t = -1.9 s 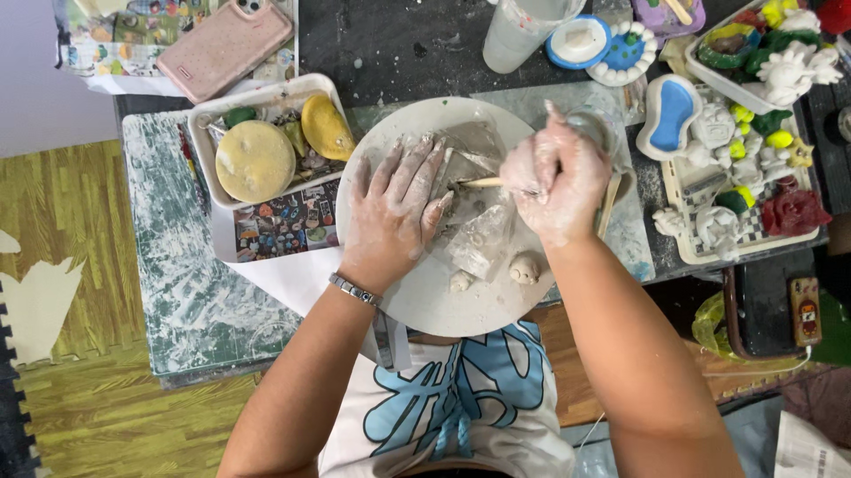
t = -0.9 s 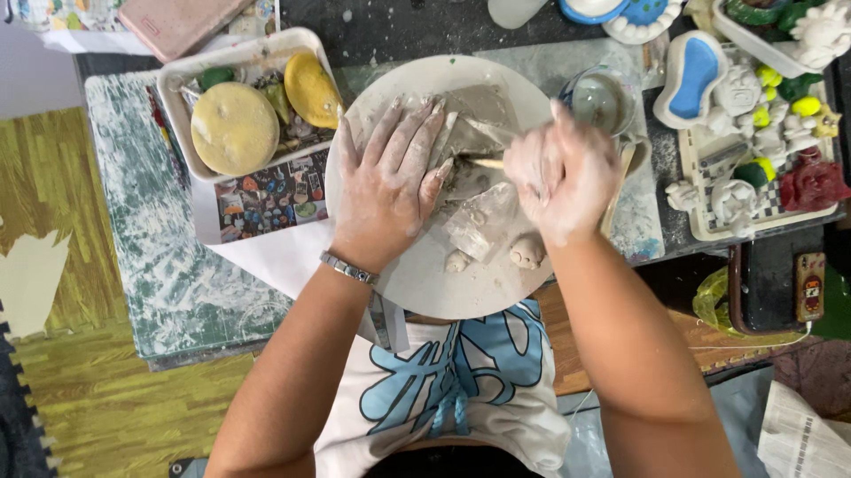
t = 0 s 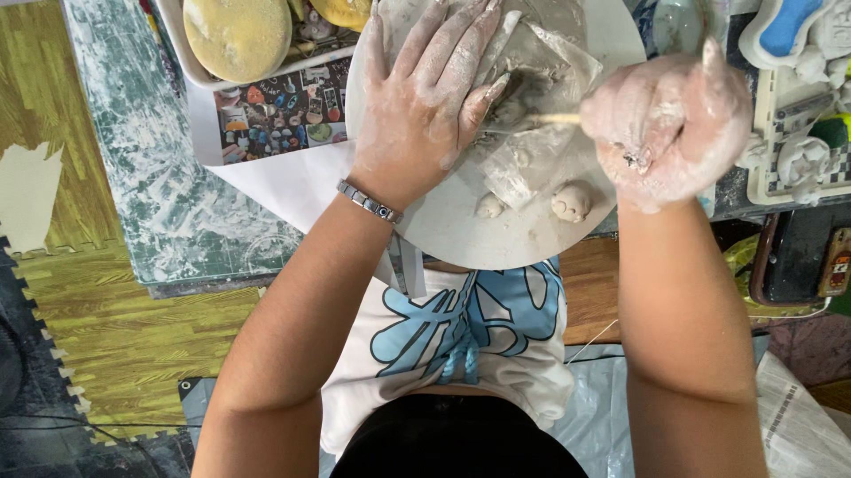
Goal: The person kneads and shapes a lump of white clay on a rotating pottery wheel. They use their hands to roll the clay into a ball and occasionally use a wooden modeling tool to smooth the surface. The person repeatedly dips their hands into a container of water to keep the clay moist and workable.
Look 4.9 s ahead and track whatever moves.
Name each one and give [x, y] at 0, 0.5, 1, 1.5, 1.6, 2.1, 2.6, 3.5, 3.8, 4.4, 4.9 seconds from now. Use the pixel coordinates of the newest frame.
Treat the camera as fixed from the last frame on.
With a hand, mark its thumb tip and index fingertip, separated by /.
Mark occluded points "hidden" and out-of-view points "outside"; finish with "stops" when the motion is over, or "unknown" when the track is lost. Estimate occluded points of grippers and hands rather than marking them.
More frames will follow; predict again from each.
wooden modeling knife: [556, 119] [533, 114] [529, 126] [540, 164] [550, 150] [528, 137] [529, 151] [548, 144] [514, 142] [720, 116] outside
rough scrap of gray clay: hidden hidden hidden hidden [498, 159] [477, 182] [483, 206] stops
left hand: [493, 86]/[489, 6] [497, 88]/[489, 9] [491, 94]/[479, 27] [501, 166]/[507, 63] [491, 189]/[506, 113] [461, 197]/[469, 159] [469, 217]/[472, 162] [496, 252]/[463, 167] [495, 247]/[465, 166] [498, 235]/[469, 178] [484, 231]/[475, 185]
right hand: [731, 50]/[681, 140] [667, 88]/[615, 155] [681, 117]/[620, 186] [732, 166]/[663, 209] [742, 178]/[668, 220] [659, 133]/[614, 202] [709, 143]/[638, 214] [709, 160]/[640, 219] [638, 166]/[598, 215] [695, 195]/[741, 135] outside

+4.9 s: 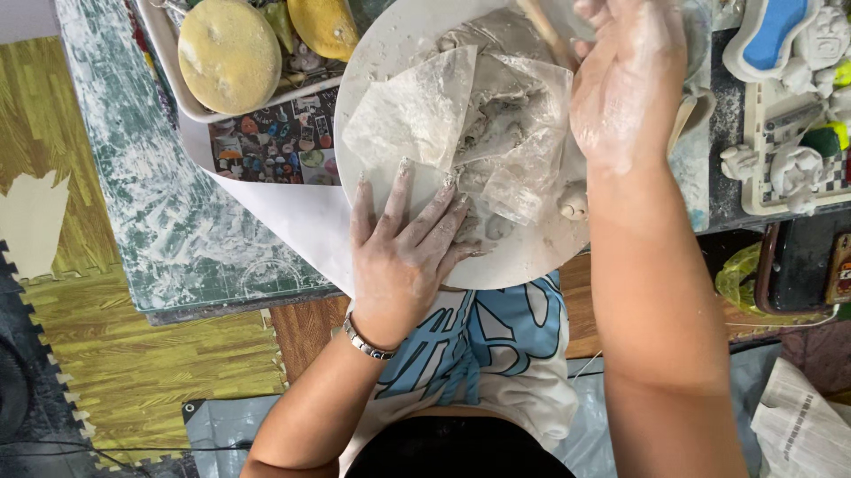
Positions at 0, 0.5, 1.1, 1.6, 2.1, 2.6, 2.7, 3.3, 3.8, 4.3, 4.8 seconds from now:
wooden modeling knife: [547, 32] [580, 77] stops
small lump of white clay: [497, 227] [497, 227] [505, 226] [503, 226] [486, 239] [465, 235] [458, 235] [453, 238] [450, 246] [526, 232] [537, 223]
left hand: [469, 248]/[458, 205] [464, 255]/[460, 204] [455, 285]/[440, 204] [467, 248]/[441, 185] [436, 240]/[431, 190] [443, 244]/[442, 198] [438, 244]/[439, 198] [431, 246]/[435, 200] [425, 238]/[427, 190] [423, 289]/[409, 213] [446, 245]/[466, 180]
right hand: outside [503, 255]/[514, 245] [501, 241]/[505, 214] [497, 252]/[509, 214] [486, 253]/[494, 224] [460, 252]/[472, 208] [460, 252]/[465, 213] [464, 246]/[460, 219] [459, 252]/[457, 218] [570, 229]/[530, 205] [578, 220]/[536, 198]

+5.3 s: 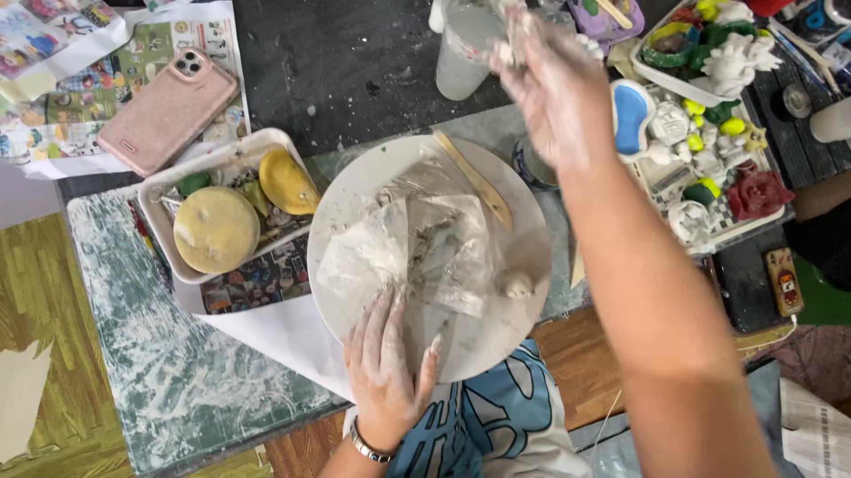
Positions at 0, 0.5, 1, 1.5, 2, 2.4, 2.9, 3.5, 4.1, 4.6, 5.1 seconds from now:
small lump of white clay: [505, 56] hidden hidden hidden hidden [390, 325] hidden hidden [424, 322] hidden hidden
left hand: [433, 342]/[395, 295] [442, 343]/[405, 295] [439, 341]/[399, 289] [434, 344]/[399, 288] [343, 326]/[341, 274] [325, 263]/[385, 216] [383, 292]/[384, 242] [348, 279]/[376, 254] [343, 281]/[391, 224] [414, 310]/[403, 240] [367, 294]/[386, 244]
right hand: [530, 29]/[516, 18] [480, 31]/[479, 11] [502, 22]/[503, 14] [500, 26]/[507, 21] [458, 81]/[453, 66] [379, 346]/[362, 316] [394, 371]/[379, 316] [413, 369]/[389, 318] [439, 343]/[427, 281] [443, 407]/[394, 305] [461, 438]/[406, 312]

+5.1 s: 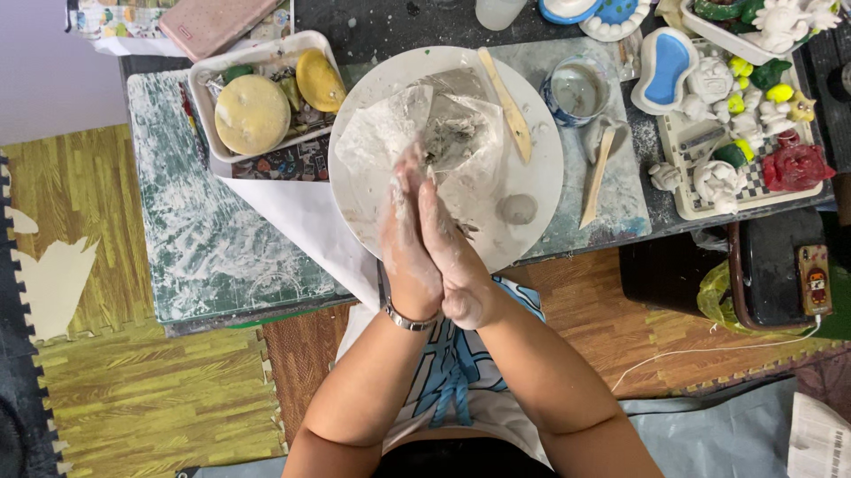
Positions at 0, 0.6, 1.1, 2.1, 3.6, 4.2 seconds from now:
small lump of white clay: hidden hidden [439, 232] [517, 168] [449, 216] [433, 244]
left hand: [391, 181]/[416, 149] [440, 233]/[438, 170] [398, 196]/[452, 162] [359, 215]/[386, 185] [454, 236]/[445, 195] [439, 250]/[435, 227]
right hand: [455, 304]/[423, 183] [425, 264]/[424, 156] [438, 236]/[432, 151] [553, 151]/[516, 160] [473, 204]/[443, 199] [449, 226]/[421, 233]

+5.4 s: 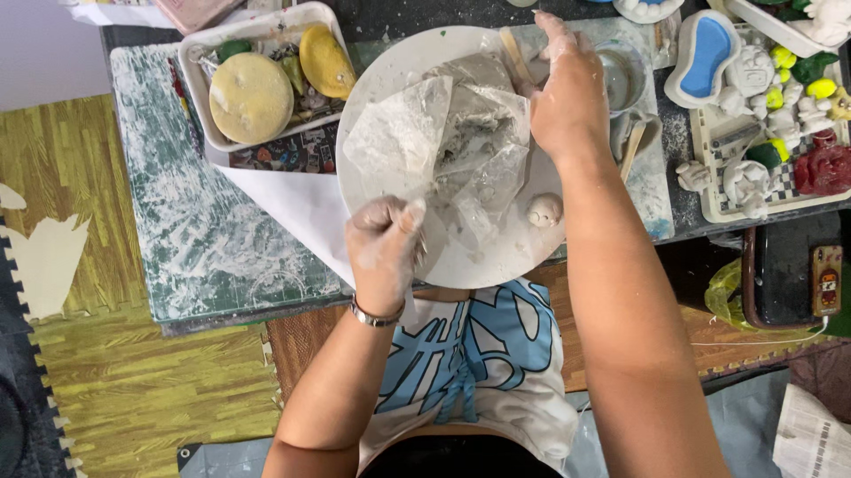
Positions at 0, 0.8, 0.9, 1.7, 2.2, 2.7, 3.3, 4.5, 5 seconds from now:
wooden modeling knife: [519, 66] [616, 100] [628, 109] [618, 122] [591, 122] [564, 131] [508, 134] [516, 84] [517, 107]
small lump of white clay: hidden hidden hidden [444, 229] [422, 233] hidden hidden hidden hidden
left hand: [415, 204]/[405, 235] [484, 210]/[484, 186] [476, 216]/[477, 183] [439, 208]/[449, 208] [430, 207]/[411, 214] [446, 198]/[438, 167] [420, 167]/[403, 155] [426, 165]/[411, 113] [427, 167]/[411, 114]
right hand: [533, 92]/[542, 16] [628, 79]/[648, 50] [648, 85]/[669, 59] [634, 103]/[649, 83] [607, 103]/[617, 79] [600, 120]/[606, 109] [528, 137]/[539, 143] [515, 73]/[530, 78] [517, 106]/[530, 102]

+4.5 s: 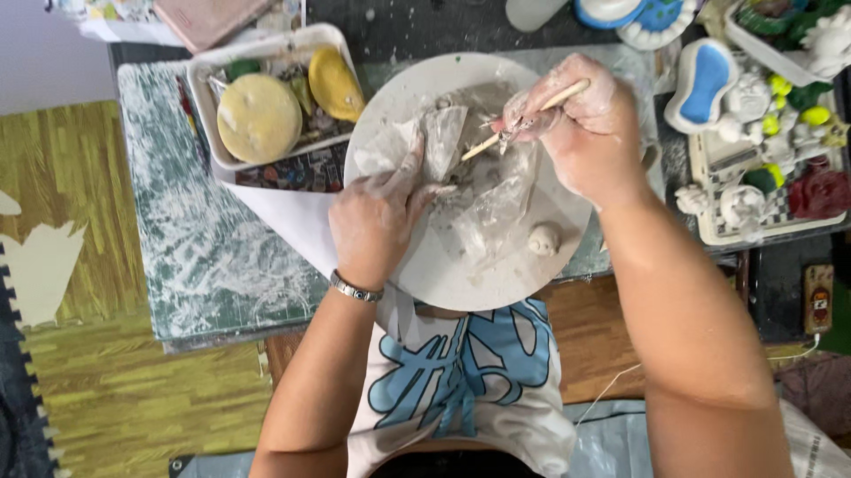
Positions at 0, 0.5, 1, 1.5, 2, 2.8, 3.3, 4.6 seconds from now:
wooden modeling knife: [525, 119] [527, 143] [470, 205] [501, 178] [460, 169] [466, 162] hidden hidden
clay block in clear plastic bag: [465, 162] [468, 162] [460, 149] [459, 163] [452, 169] [453, 165] [448, 163] [456, 146]
left hand: [434, 192]/[420, 142] [434, 194]/[420, 143] [432, 198]/[419, 152] [429, 196]/[415, 146] [432, 191]/[416, 160] [433, 193]/[416, 142] [430, 191]/[417, 144] [412, 179]/[414, 146]
right hand: [525, 109]/[540, 115] [526, 142]/[540, 139] [463, 225]/[464, 231] [509, 170]/[504, 182] [491, 165]/[490, 193] [543, 97]/[526, 165] [510, 103]/[482, 133] [449, 139]/[447, 196]

